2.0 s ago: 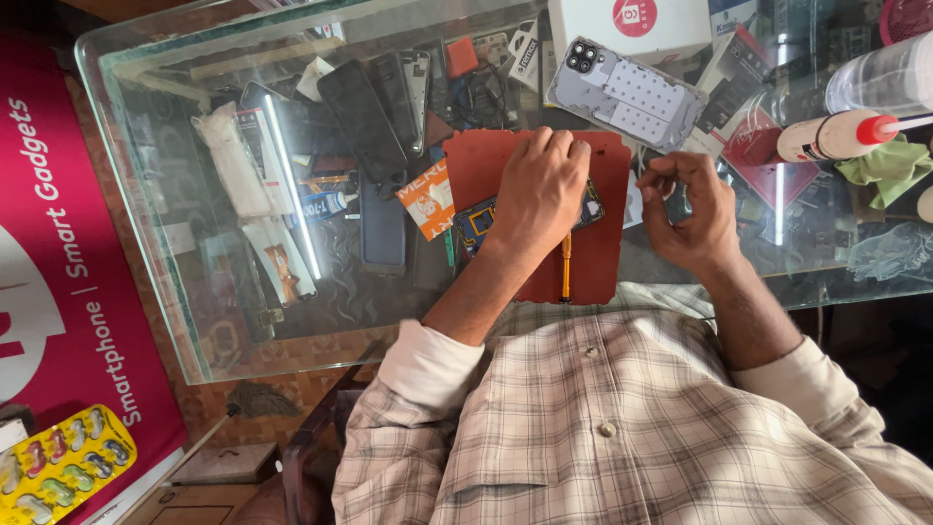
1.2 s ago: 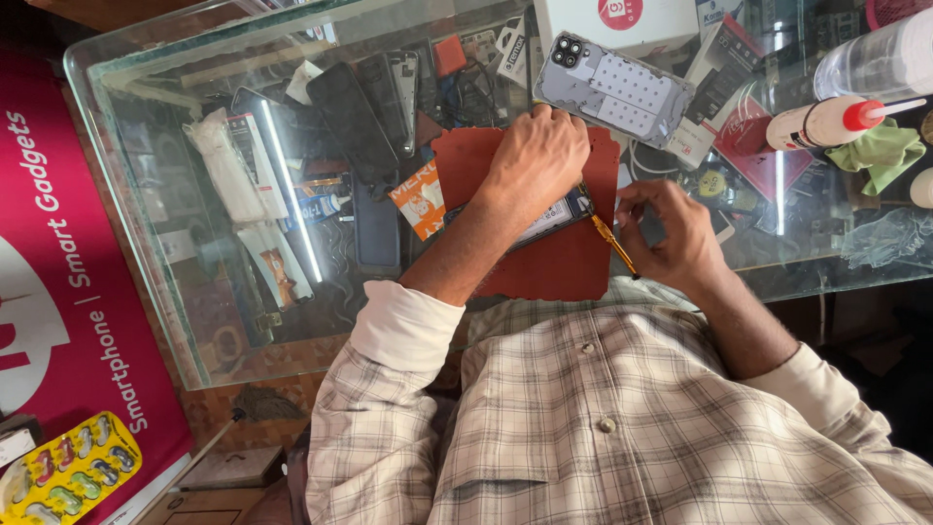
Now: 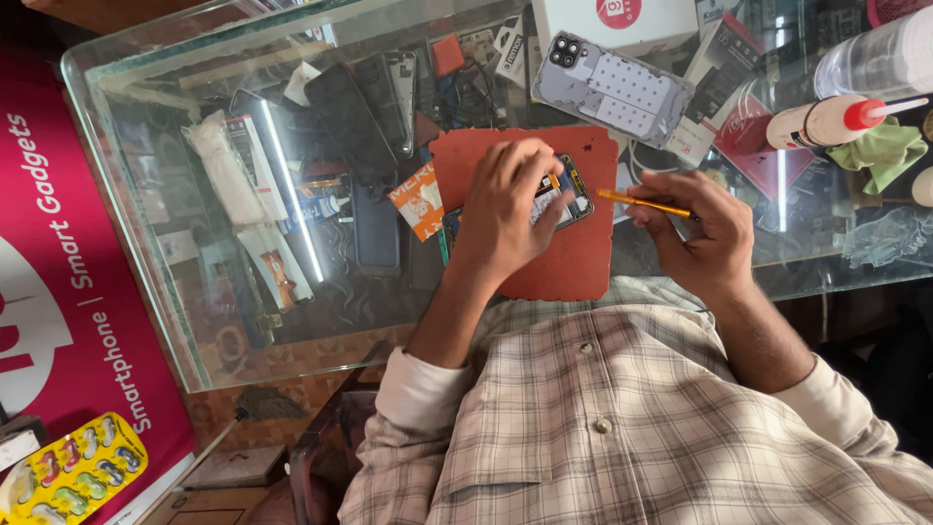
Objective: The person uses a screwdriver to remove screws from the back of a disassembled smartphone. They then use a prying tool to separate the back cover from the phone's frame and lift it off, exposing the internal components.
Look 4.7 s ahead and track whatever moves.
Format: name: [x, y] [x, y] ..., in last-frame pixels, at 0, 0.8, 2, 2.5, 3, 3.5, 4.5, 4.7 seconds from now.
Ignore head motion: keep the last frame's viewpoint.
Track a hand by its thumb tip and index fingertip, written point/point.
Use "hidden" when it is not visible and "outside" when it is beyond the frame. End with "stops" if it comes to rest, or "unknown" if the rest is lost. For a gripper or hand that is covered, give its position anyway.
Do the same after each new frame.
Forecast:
orange precision screwdriver: [641, 203] [622, 210] [645, 182] [720, 127] [714, 124] [714, 128] [715, 143] [715, 143]
opened smartphone with black screen: [522, 213] [515, 211] [523, 208] [473, 187] [518, 208] [521, 209] [433, 217] [472, 207]
dark blue phone rear frame: [522, 213] [515, 211] [523, 208] [476, 187] hidden hidden [433, 217] [472, 207]
left hand: [567, 195]/[552, 172] [568, 232]/[552, 196] [543, 244]/[505, 175] [498, 212]/[453, 170] [557, 249]/[501, 205] [561, 244]/[498, 171] [425, 204]/[443, 166] [482, 194]/[460, 174]
right hand: [639, 208]/[653, 184] [609, 212]/[651, 199] [636, 190]/[677, 153] [692, 167]/[708, 147] [683, 170]/[703, 144] [688, 172]/[704, 147] [574, 254]/[568, 240] [554, 270]/[536, 248]

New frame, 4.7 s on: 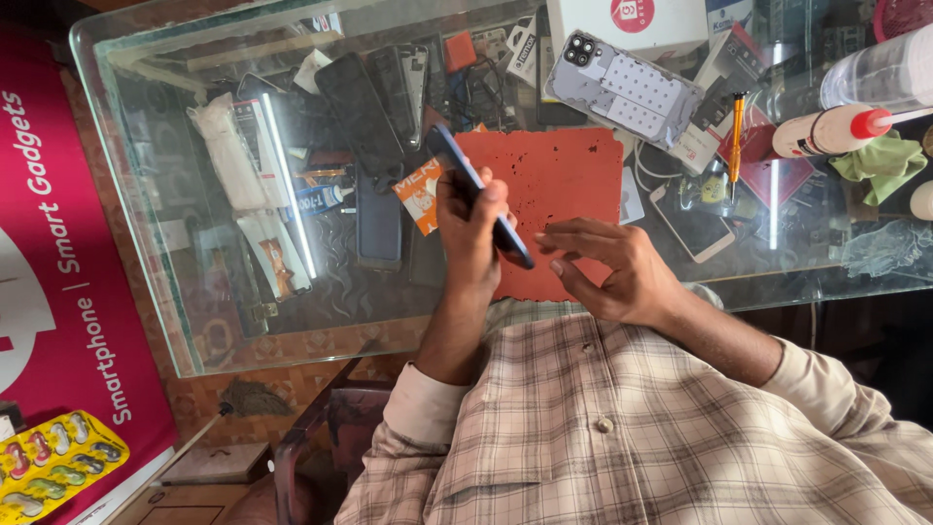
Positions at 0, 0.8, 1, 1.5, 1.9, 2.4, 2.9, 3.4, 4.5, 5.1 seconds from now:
opened smartphone with black screen: [481, 197] [500, 189] [504, 190] [505, 187] [505, 185] [505, 184] [507, 186] [510, 189] [553, 201] [557, 213]
left hand: [493, 183]/[470, 164] [543, 183]/[491, 162] [548, 185]/[495, 164] [550, 186]/[496, 162] [545, 183]/[494, 159] [542, 184]/[495, 159] [545, 187]/[495, 161] [539, 188]/[498, 159] [576, 212]/[537, 157] [593, 244]/[538, 181]
right hand: [562, 262]/[545, 240] [564, 249]/[545, 238] [563, 249]/[544, 229] [564, 247]/[547, 229] [560, 242]/[546, 231] [557, 240]/[549, 231] [560, 246]/[556, 233] [558, 236]/[554, 218] [601, 188]/[602, 136] [620, 202]/[613, 189]

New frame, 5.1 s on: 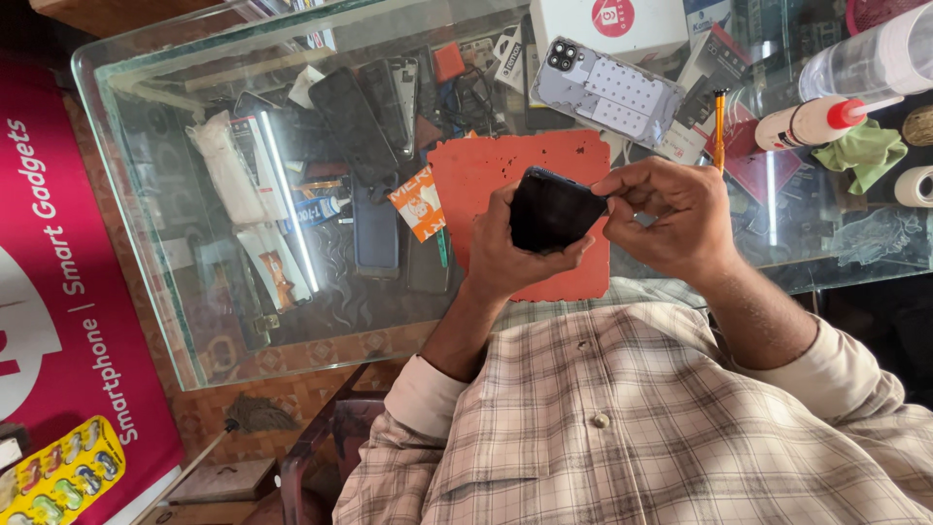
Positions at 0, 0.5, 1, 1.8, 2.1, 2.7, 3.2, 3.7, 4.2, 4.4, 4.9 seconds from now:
opened smartphone with black screen: [554, 213] [567, 233] [565, 253] [562, 248] [567, 166] [511, 199] [520, 203] [535, 205] [558, 218] stops
left hand: [591, 243]/[534, 182] [583, 257]/[549, 204] [558, 271]/[567, 221] [557, 256]/[577, 204] [550, 222]/[452, 142] [562, 225]/[495, 168] [555, 229]/[501, 166] [572, 250]/[514, 162] [587, 261]/[526, 171] [588, 265]/[529, 175] [587, 274]/[542, 165]
right hand: [616, 200]/[608, 187] [621, 227]/[592, 193] [618, 239]/[588, 223] [629, 246]/[595, 220] [659, 207]/[642, 178] [578, 255]/[572, 220] [571, 246]/[565, 220] [580, 237]/[578, 222] [601, 201]/[589, 161] [615, 198]/[599, 178] [610, 169]/[595, 141]

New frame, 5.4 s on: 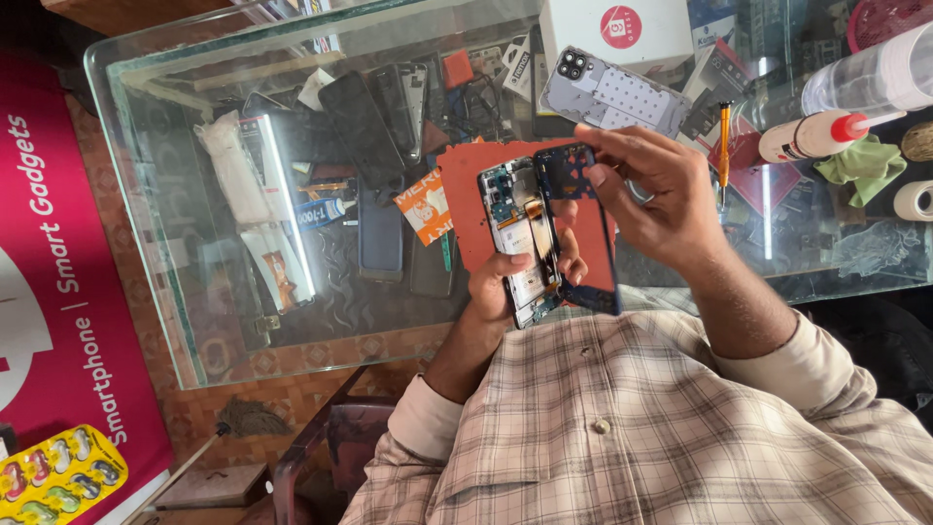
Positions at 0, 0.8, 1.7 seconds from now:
left hand: [521, 260]/[563, 209] [530, 287]/[567, 202] [525, 288]/[559, 200]
right hand: [597, 171]/[583, 128] [610, 197]/[599, 182] [612, 195]/[606, 184]

